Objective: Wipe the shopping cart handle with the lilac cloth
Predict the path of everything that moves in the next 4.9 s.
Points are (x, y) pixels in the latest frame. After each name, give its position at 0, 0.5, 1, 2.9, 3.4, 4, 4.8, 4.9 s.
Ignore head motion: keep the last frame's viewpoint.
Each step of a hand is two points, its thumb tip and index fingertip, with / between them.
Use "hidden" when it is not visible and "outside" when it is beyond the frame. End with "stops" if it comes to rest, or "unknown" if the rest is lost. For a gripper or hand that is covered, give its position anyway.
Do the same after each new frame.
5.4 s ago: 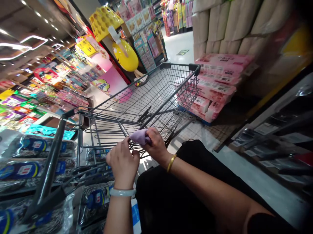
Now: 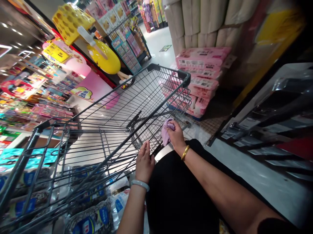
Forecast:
dark wire shopping cart: (115, 132) (115, 132) (113, 131) (117, 122) (116, 123) (111, 125) (106, 122) (106, 123)
lilac cloth: (167, 131) (169, 127) (169, 122) (163, 126) (157, 129) (160, 134) (172, 131) (170, 134)
left hand: (151, 154)/(149, 140) (150, 157)/(148, 145) (151, 122)/(145, 122) (145, 124)/(140, 132) (141, 124)/(138, 130) (132, 127)/(129, 135) (156, 123)/(157, 118) (159, 123)/(160, 122)
right hand: (166, 126)/(168, 124) (168, 129)/(168, 128) (169, 128)/(169, 126) (161, 131)/(165, 128) (158, 134)/(157, 133) (166, 140)/(158, 141) (169, 141)/(164, 142) (169, 141)/(165, 142)

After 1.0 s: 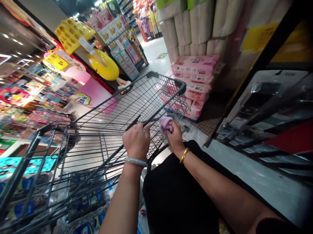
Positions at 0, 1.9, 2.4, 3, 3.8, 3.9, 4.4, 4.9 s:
dark wire shopping cart: (113, 133) (117, 126) (116, 127) (111, 128) (107, 126) (107, 126) (105, 133) (101, 142)
lilac cloth: (165, 124) (159, 128) (154, 131) (157, 136) (169, 132) (167, 135) (169, 142) (162, 153)
left hand: (148, 124)/(143, 125) (143, 126)/(139, 134) (139, 126)/(137, 133) (131, 130)/(129, 137) (153, 124)/(154, 121) (156, 124)/(157, 124) (156, 131)/(153, 131) (145, 145)/(143, 146)
right hand: (165, 130)/(165, 128) (158, 132)/(161, 129) (155, 136)/(155, 134) (164, 142)/(156, 143) (166, 142)/(162, 143) (166, 142)/(163, 143) (173, 148)/(168, 149) (168, 165)/(163, 166)

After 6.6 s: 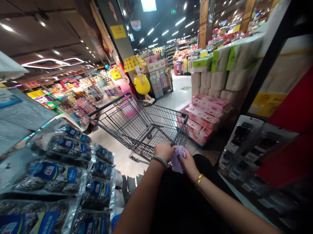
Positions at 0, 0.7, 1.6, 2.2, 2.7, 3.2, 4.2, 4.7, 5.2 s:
dark wire shopping cart: (142, 127) (143, 125) (151, 121) (152, 120) (152, 120) (151, 120) (149, 124) stops
lilac cloth: (178, 158) (179, 143) (186, 128) (187, 134) (187, 135) (186, 136) (181, 147) (179, 151) hidden
left hand: (176, 145)/(169, 146) (174, 145)/(169, 148) (182, 132)/(184, 132) (181, 133)/(182, 131) (181, 133)/(182, 131) (182, 134)/(182, 130) (173, 146)/(170, 145) stops
right hand: (179, 154)/(179, 150) (181, 145)/(178, 140) (187, 133)/(187, 127) (188, 134)/(187, 132) unknown

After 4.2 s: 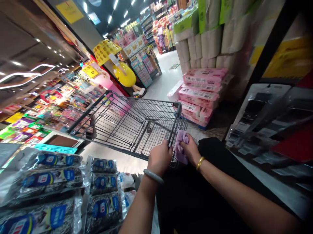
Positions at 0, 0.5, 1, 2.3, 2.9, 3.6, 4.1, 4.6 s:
dark wire shopping cart: (134, 128) (131, 129) (132, 128) (130, 126) (127, 137) (121, 149) (130, 145) (126, 152)
lilac cloth: (181, 144) (180, 150) hidden (156, 125) (152, 134) (142, 160) (145, 169) (159, 166)
left hand: (171, 147)/(168, 147) (171, 147)/(168, 146) (171, 146)/(168, 146) (151, 148)/(150, 148) (142, 157)/(140, 160) (127, 178)/(130, 173) (125, 180)/(129, 173) (146, 175)/(140, 158)
right hand: (179, 142)/(180, 134) (179, 147)/(179, 141) unknown

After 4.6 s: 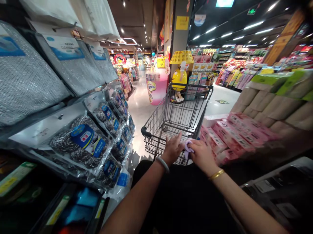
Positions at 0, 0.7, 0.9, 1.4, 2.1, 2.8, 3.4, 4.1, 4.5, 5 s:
dark wire shopping cart: (179, 122) (180, 123) (180, 121) (178, 122) (179, 120) (182, 118) (178, 116) (181, 116) (182, 118) (186, 121)
lilac cloth: (188, 147) (190, 143) (193, 141) (185, 137) (180, 141) (184, 131) (173, 127) (169, 124) (162, 132) (168, 136)
left hand: (182, 143)/(181, 132) (185, 149)/(186, 140) (184, 149)/(184, 140) (174, 143)/(176, 148) (179, 132)/(174, 134) (180, 141)/(174, 141) (171, 139)/(166, 138) (155, 138)/(153, 135) (160, 137)/(157, 134) (157, 140)/(157, 137)
right hand: (195, 150)/(189, 147) (198, 153)/(190, 148) (198, 153)/(190, 148) (190, 148)/(182, 141) (179, 143)/(181, 137) (182, 136)/(181, 131) (177, 130)/(172, 127) (170, 128)/(167, 125) (165, 136)/(163, 130) (167, 139)/(167, 137)

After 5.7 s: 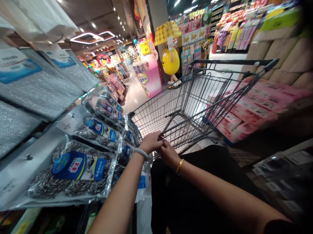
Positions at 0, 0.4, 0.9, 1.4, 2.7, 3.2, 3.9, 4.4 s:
lilac cloth: (163, 142) (169, 149) (178, 141) (187, 127) (202, 118) (205, 118) (215, 113) (227, 110)
left hand: (161, 143)/(163, 139) (161, 143)/(162, 139) (165, 137)/(162, 138) (189, 120)/(182, 126) (191, 119)/(185, 126) (199, 114)/(193, 119) (206, 111)/(200, 115) (205, 114)/(199, 118)
right hand: (159, 151)/(154, 149) (165, 157)/(164, 159) (181, 144)/(177, 141) (187, 134)/(185, 128) (205, 122)/(205, 118) (209, 118)/(209, 115) (221, 112)/(222, 110) (229, 113)/(232, 111)

